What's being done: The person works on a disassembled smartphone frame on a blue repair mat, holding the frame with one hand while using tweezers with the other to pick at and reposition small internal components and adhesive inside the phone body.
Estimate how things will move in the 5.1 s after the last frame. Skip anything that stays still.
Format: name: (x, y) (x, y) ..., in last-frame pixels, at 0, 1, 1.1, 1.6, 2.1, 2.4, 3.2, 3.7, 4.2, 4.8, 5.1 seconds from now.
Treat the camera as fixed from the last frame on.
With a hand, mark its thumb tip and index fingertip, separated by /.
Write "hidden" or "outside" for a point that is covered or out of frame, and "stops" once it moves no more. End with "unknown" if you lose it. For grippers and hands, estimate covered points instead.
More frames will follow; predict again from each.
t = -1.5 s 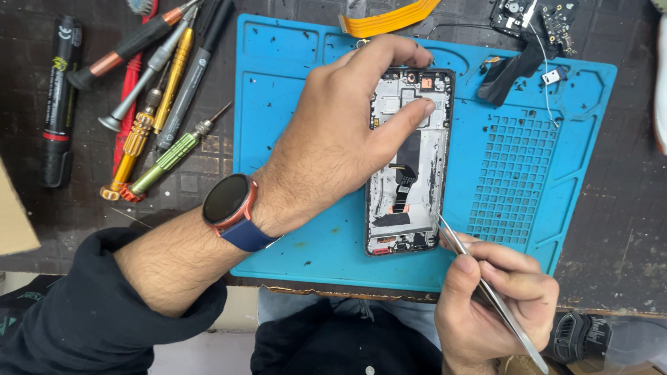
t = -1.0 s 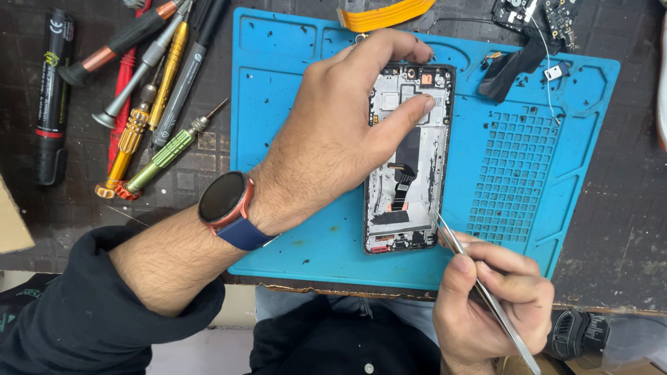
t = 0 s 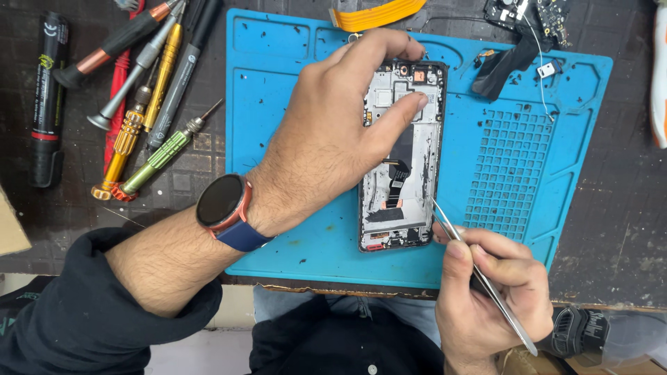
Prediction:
metal tweezers: (484, 278) (491, 259) (495, 255) (493, 266) (491, 267) (488, 264) (481, 260) (479, 256) (491, 272) (482, 270) (480, 271)
disassembled smartphone frame: (402, 156) (405, 146) (404, 142) (405, 153) (405, 151) (408, 149) (405, 149) (403, 152) stops
left hand: (421, 99)/(409, 52) (425, 94)/(415, 46) (421, 92)/(414, 39) (424, 99)/(411, 48) (425, 97)/(413, 50) (428, 96)/(416, 49) (427, 91)/(418, 41) (423, 93)/(410, 44) (423, 96)/(416, 44) (423, 95)/(411, 46) (424, 97)/(414, 50)
right hand: (457, 237)/(478, 262) (462, 219)/(489, 237) (461, 214)/(490, 231) (462, 224)/(488, 242) (459, 228)/(483, 246) (457, 225)/(480, 246) (449, 220)/(474, 241) (450, 221)/(475, 235) (460, 230)/(495, 244) (452, 225)/(472, 250) (451, 223)/(472, 245)

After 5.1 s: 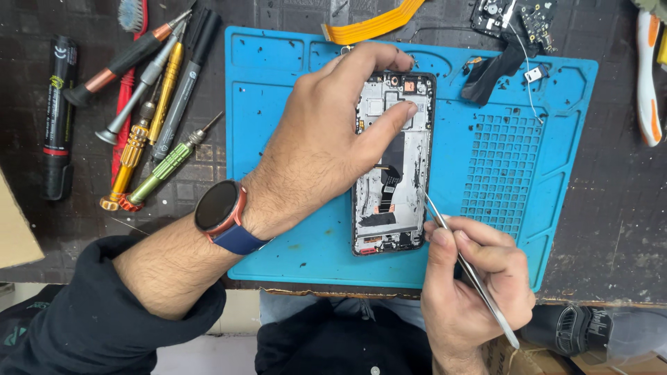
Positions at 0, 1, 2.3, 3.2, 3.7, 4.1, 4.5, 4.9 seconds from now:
metal tweezers: (471, 271) (482, 265) (489, 243) (508, 247) (497, 248) (485, 252) stops
right hand: (442, 225)/(463, 246) (448, 227)/(474, 239) (449, 207)/(473, 220) (469, 207)/(491, 229) (454, 208)/(481, 229) (445, 211)/(470, 226) (450, 213)/(474, 230) (446, 212)/(473, 223)

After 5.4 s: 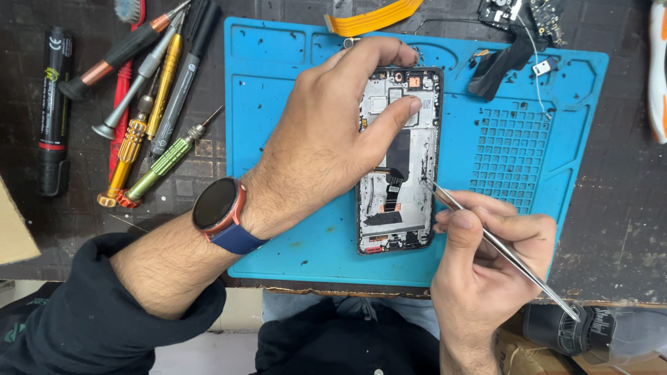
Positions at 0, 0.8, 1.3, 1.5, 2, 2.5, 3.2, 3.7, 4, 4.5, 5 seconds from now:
metal tweezers: (501, 249) (505, 253) (499, 258) (495, 254) (506, 253) (501, 252) (508, 249) (499, 248) (503, 247) (557, 162) (542, 128)
disassembled smartphone frame: (399, 159) (398, 161) (399, 161) (398, 161) (396, 162) (398, 164) (396, 165) (395, 165) (398, 165) (400, 158) (403, 146)
left hand: (413, 102)/(399, 62) (412, 105)/(398, 62) (410, 104)/(400, 58) (412, 102)/(397, 62) (412, 103)/(398, 59) (413, 103)/(400, 60) (411, 106)/(400, 57) (410, 108)/(396, 65) (412, 108)/(398, 65) (414, 105)/(404, 58) (417, 96)/(406, 48)
right hand: (460, 209)/(487, 227) (462, 207)/(487, 227) (453, 211)/(481, 230) (452, 209)/(476, 229) (464, 209)/(485, 227) (459, 209)/(482, 224) (472, 210)/(488, 227) (461, 208)/(477, 224) (463, 206)/(478, 219) (558, 165)/(556, 152) (494, 150)/(503, 130)

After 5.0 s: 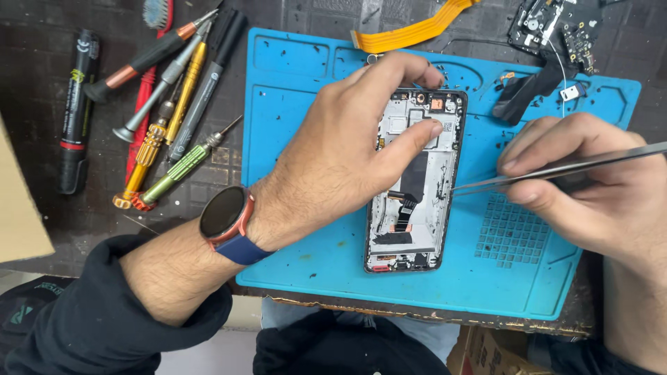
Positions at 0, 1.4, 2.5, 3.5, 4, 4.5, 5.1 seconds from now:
metal tweezers: (563, 170) (568, 185) (595, 153) (598, 172) (623, 162) (620, 163) (613, 161)
disassembled smartphone frame: (415, 181) (422, 191) (421, 189) (429, 198) stops
left hand: (432, 130)/(424, 81) (442, 139)/(437, 86) (440, 147)/(447, 125) (454, 178)/(448, 159) (444, 173)/(437, 155) (425, 95)/(416, 86) (419, 94)/(429, 89)
right hand: (511, 188)/(521, 168) (498, 205)/(521, 196) (565, 160)/(586, 153) (536, 178)/(558, 165) (568, 165)/(582, 152) (565, 164)/(582, 151) (561, 165)/(583, 147)

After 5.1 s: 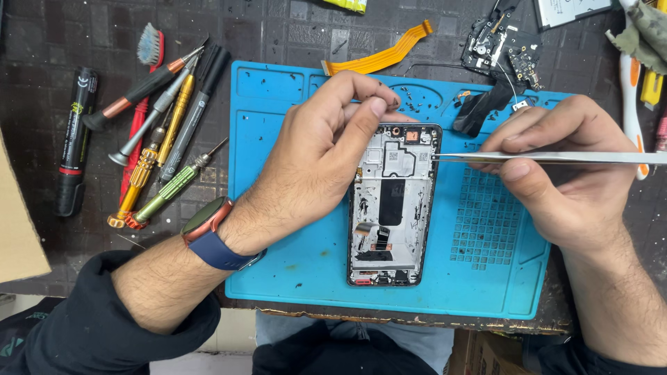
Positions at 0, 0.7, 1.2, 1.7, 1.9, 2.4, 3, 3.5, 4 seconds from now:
metal tweezers: (550, 157) (516, 150) (510, 156) (505, 154) (504, 156) (496, 160) (502, 158) (496, 167) (520, 147)
left hand: (376, 106)/(388, 102) (403, 155)/(391, 88) (402, 157)/(390, 98) (404, 156)/(392, 98) (404, 156)/(390, 102) (407, 150)/(387, 108) (405, 156)/(386, 111) (405, 151)/(384, 109) (405, 154)/(383, 115)
right hand: (506, 163)/(526, 146) (472, 182)/(472, 159) (458, 184)/(461, 169) (457, 183)/(459, 171) (457, 186)/(459, 177) (456, 192)/(459, 182) (453, 188)/(459, 177) (450, 200)/(455, 189) (462, 178)/(471, 158)

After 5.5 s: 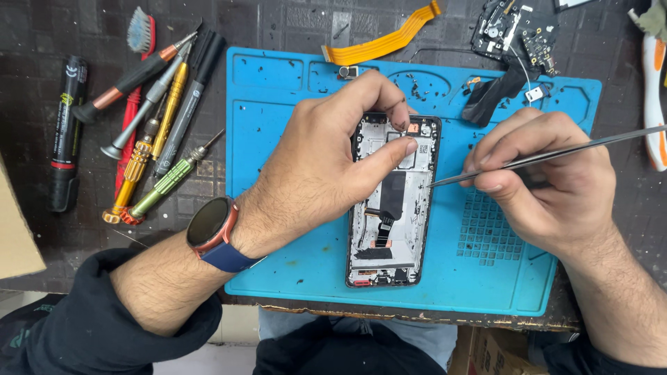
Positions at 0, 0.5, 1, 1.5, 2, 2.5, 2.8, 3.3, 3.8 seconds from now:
metal tweezers: (548, 155) (542, 183) (537, 193) (540, 183) (536, 190) stops
right hand: (479, 174)/(498, 157) (460, 191)/(487, 169) (457, 201)/(488, 179) (468, 190)/(497, 174) (461, 195)/(494, 178) (460, 201)/(489, 177) (470, 201)/(491, 177) (466, 200)/(489, 177) (460, 199)/(490, 179)

